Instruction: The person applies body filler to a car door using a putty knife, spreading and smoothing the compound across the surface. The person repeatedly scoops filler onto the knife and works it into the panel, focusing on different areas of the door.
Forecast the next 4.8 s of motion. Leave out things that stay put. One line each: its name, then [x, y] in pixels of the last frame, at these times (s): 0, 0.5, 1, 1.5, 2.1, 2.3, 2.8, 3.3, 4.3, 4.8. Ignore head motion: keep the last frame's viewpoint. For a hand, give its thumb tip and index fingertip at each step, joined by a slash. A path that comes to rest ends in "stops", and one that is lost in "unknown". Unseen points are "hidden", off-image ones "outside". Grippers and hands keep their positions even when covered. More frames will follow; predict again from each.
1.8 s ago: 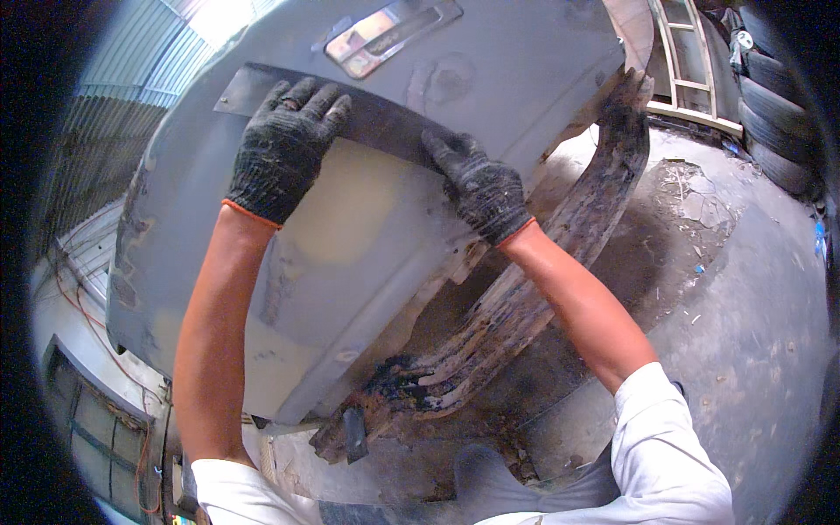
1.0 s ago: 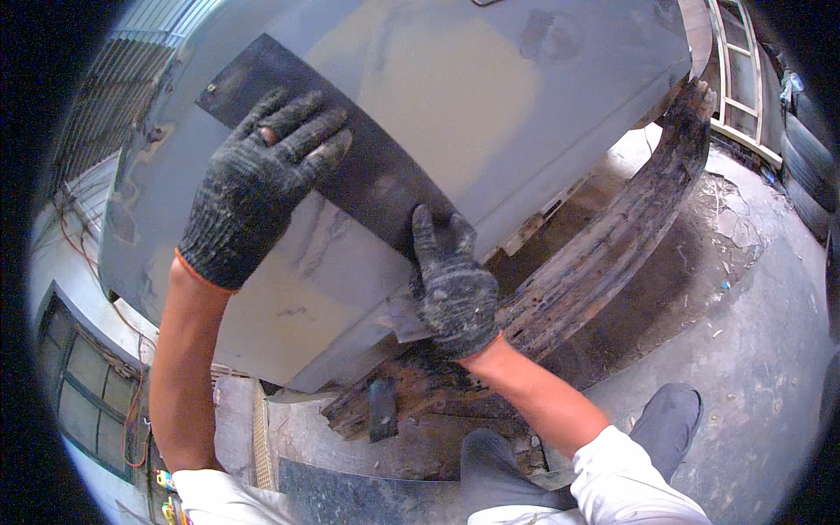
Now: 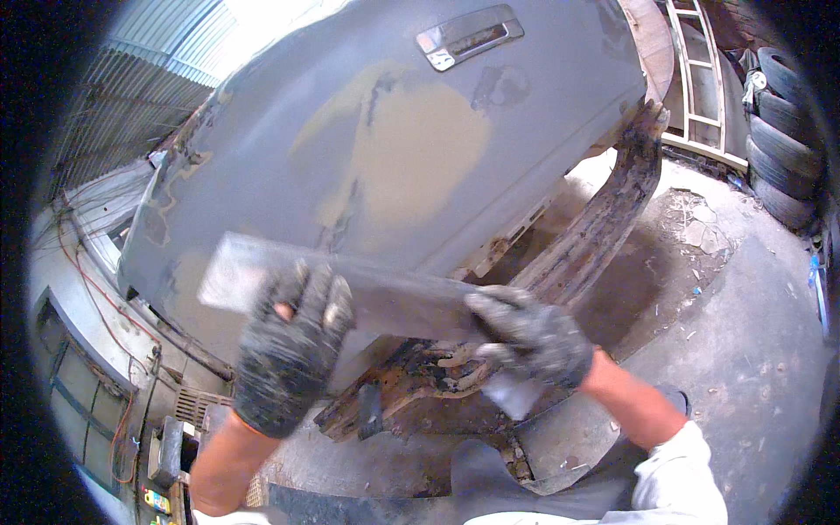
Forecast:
long dark metal spreader blade: [367, 297] [526, 423] [512, 426] [513, 426] [523, 424] [526, 419] [513, 408] [511, 378] [502, 420] [499, 427]
small rectangular metal putty spreader: [512, 391] [682, 311] [428, 51] [400, 60] [268, 181] [442, 222] [547, 348] [623, 289] [349, 101] [279, 214]
left hand: [326, 330]/[342, 290] [488, 453]/[494, 438] [502, 450]/[520, 455] [499, 452]/[518, 456] [497, 454]/[518, 457] [495, 451]/[518, 453] [494, 421]/[536, 428] [492, 412]/[517, 418] [480, 448]/[496, 450] [482, 449]/[503, 451]
right hand: [493, 347]/[477, 295] [688, 304]/[685, 310] [440, 65]/[439, 55] [409, 82]/[404, 72] [298, 199]/[270, 178] [486, 241]/[440, 203] [558, 378]/[540, 362] [635, 288]/[637, 275] [364, 120]/[344, 103] [304, 228]/[286, 210]

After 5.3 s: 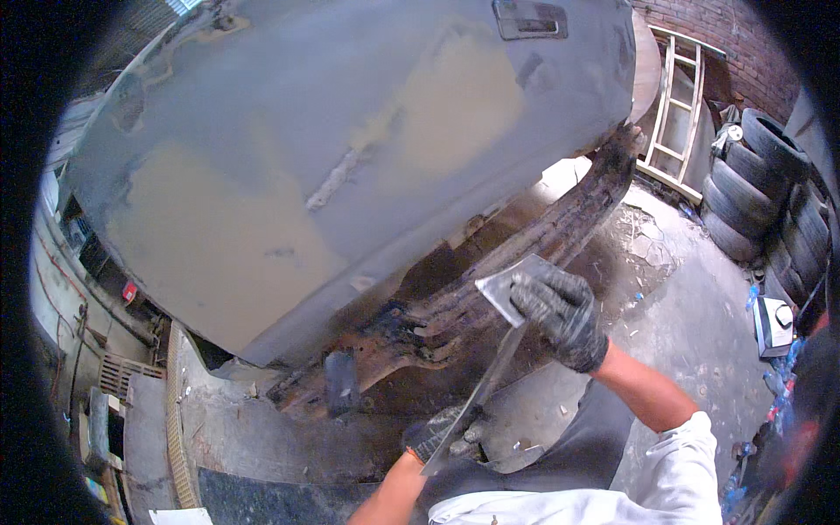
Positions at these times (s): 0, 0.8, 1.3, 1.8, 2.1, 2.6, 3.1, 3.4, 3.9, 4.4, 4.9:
long dark metal spreader blade: [480, 391] [479, 356] [477, 378] [489, 373] [494, 372] [499, 362] [497, 305] [500, 328] [575, 241] [489, 211] [481, 208]
small rectangular metal putty spreader: [512, 289] [589, 269] [492, 55] [494, 67] [509, 92] [549, 204] [606, 309] [666, 324] [573, 308] [517, 247] [509, 236]
left hand: [466, 414]/[484, 412] [457, 390]/[486, 396] [458, 416]/[486, 419] [472, 409]/[497, 416] [476, 404]/[499, 412] [483, 389]/[510, 393] [495, 355]/[482, 348] [539, 354]/[533, 360] [519, 292]/[536, 258] [475, 254]/[496, 229] [465, 252]/[482, 226]
right hand: [531, 314]/[513, 294] [601, 265]/[604, 260] [509, 80]/[504, 55] [505, 92]/[494, 64] [519, 119]/[505, 91] [569, 225]/[558, 198] [615, 314]/[615, 290] [670, 297]/[656, 295] [575, 278]/[575, 253] [521, 198]/[519, 208] [508, 194]/[504, 201]

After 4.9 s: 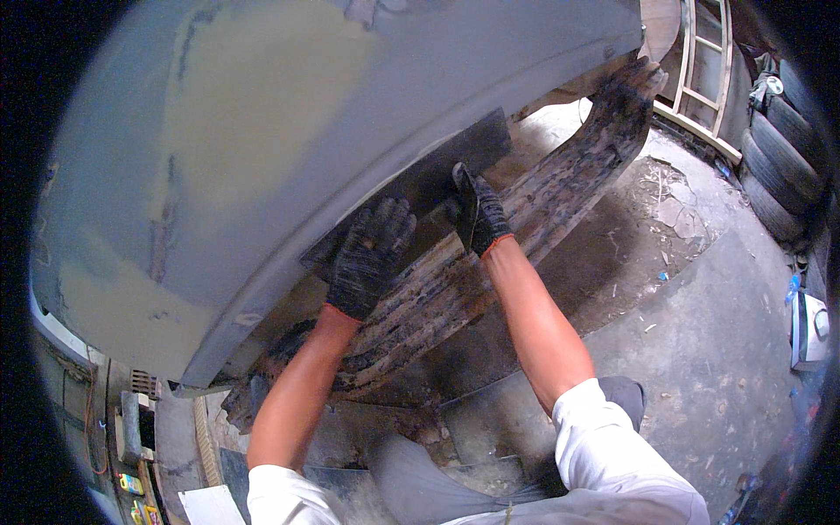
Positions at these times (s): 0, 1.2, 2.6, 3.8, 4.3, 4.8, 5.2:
long dark metal spreader blade: [415, 190] [415, 185] [426, 189] [423, 181] [458, 233] [451, 223] [468, 265]
small rectangular metal putty spreader: [462, 220] [465, 217] [475, 211] [467, 203] [513, 271] [510, 250] [587, 240]
left hand: [394, 251]/[413, 217] [392, 251]/[414, 214] [401, 254]/[427, 223] [395, 250]/[416, 219] [442, 311]/[457, 271] [442, 299]/[459, 258] [426, 382]/[428, 321]
right hand: [456, 165]/[455, 174] [450, 193]/[458, 166] [463, 198]/[467, 169] [458, 195]/[464, 168] [497, 252]/[509, 216] [496, 227]/[500, 205] [597, 199]/[587, 211]

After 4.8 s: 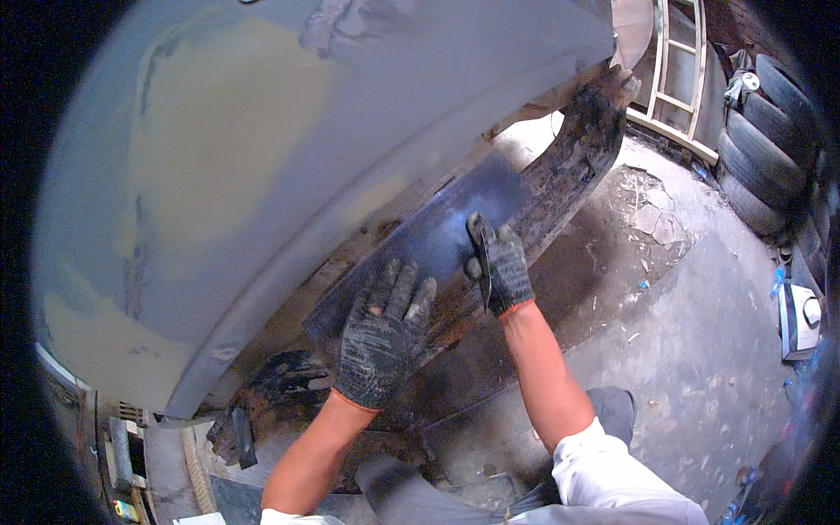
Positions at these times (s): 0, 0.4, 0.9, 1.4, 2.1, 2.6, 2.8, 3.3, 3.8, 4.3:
long dark metal spreader blade: [420, 249] [438, 293] [408, 401] [410, 402] [242, 409] [268, 472] [264, 468] [240, 461] [300, 437] [279, 456]
small rectangular metal putty spreader: [483, 273] [562, 256] [476, 157] [470, 169] [550, 325] [405, 421] [414, 432] [414, 444] [426, 467] [445, 455]
left hand: [413, 328]/[429, 286] [402, 412]/[400, 352] [389, 440]/[396, 422] [391, 437]/[393, 429] [317, 488]/[302, 482] [301, 481]/[282, 470] [299, 476]/[283, 464] [279, 470]/[258, 462] [324, 458]/[332, 459] [323, 453]/[321, 440]
right hand: [467, 250]/[471, 228] [571, 214]/[561, 227] [503, 174]/[485, 151] [497, 180]/[458, 164] [570, 322]/[568, 326] [412, 417]/[416, 382] [422, 429]/[425, 407] [423, 437]/[420, 427] [405, 438]/[401, 431] [421, 434]/[430, 424]

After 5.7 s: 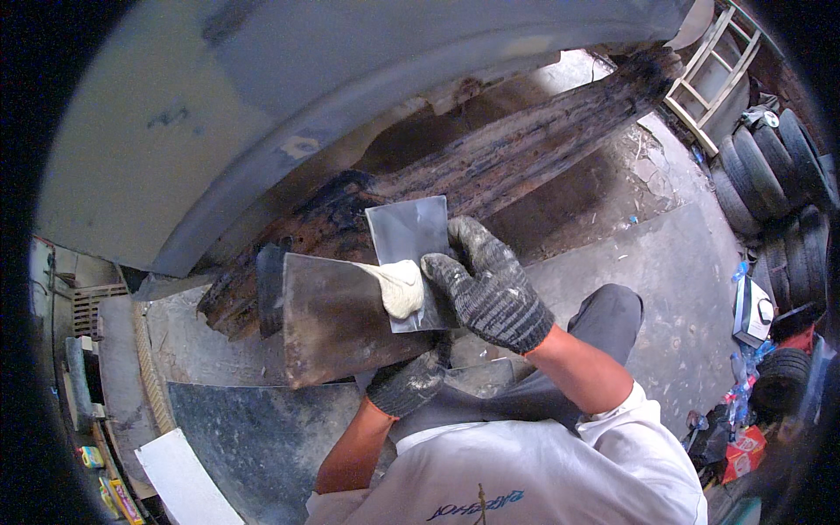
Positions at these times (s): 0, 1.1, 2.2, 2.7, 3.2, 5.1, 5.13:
long dark metal spreader blade: [354, 315] [336, 295] [495, 199] [449, 186] stops
small rectangular metal putty spreader: [413, 260] [555, 254] [622, 229] [598, 234] [566, 237] [394, 296] [389, 297]
small dark metal putty spreader: [270, 289] [270, 289] [270, 289] [270, 289] [270, 289] [463, 233] [456, 241]
left hand: [429, 361]/[437, 338] [368, 330]/[382, 305] [474, 195]/[460, 189] [469, 215]/[445, 193] [339, 326]/[350, 307] [346, 312]/[336, 291] [346, 308]/[338, 290]
right hand: [433, 261]/[439, 238] [571, 258]/[567, 255] [623, 252]/[619, 236] [614, 242]/[604, 229] [584, 245]/[581, 229] [487, 257]/[471, 233] [487, 266]/[470, 242]

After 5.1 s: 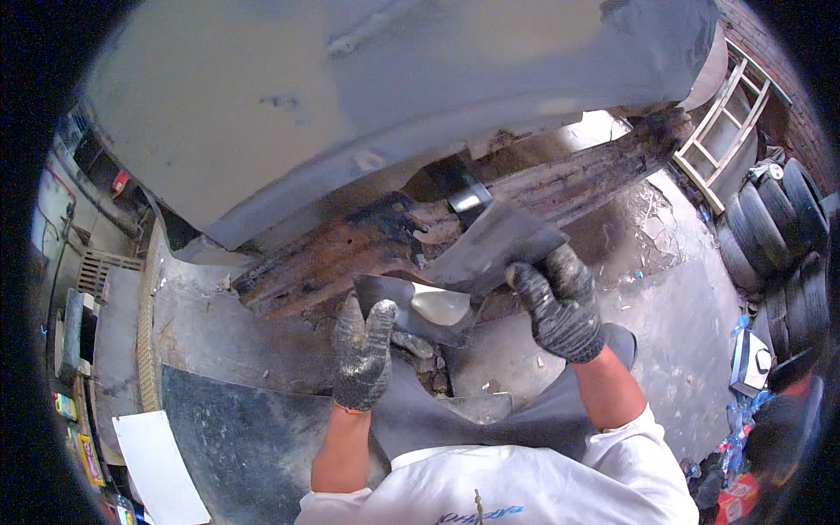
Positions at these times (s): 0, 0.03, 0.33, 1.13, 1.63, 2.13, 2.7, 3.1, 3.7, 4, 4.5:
small rectangular metal putty spreader: [420, 308] [416, 308] [393, 279] [474, 311] [434, 300] [419, 345] [151, 500] hidden [69, 290] [48, 266] hidden
small dark metal putty spreader: [496, 247] [490, 253] [475, 283] [514, 338] [503, 294] [481, 219] [467, 194] stops
left hand: [377, 314]/[367, 297] [377, 310]/[370, 296] [366, 285]/[369, 277] [442, 291]/[449, 283] [399, 293]/[395, 285] [369, 375]/[359, 358] [132, 520]/[137, 515] unknown
right hand: [512, 270]/[502, 249] [511, 277]/[500, 257] [501, 283]/[495, 257] [499, 301]/[484, 291] [527, 298]/[525, 279] [492, 213]/[495, 196] outside unknown

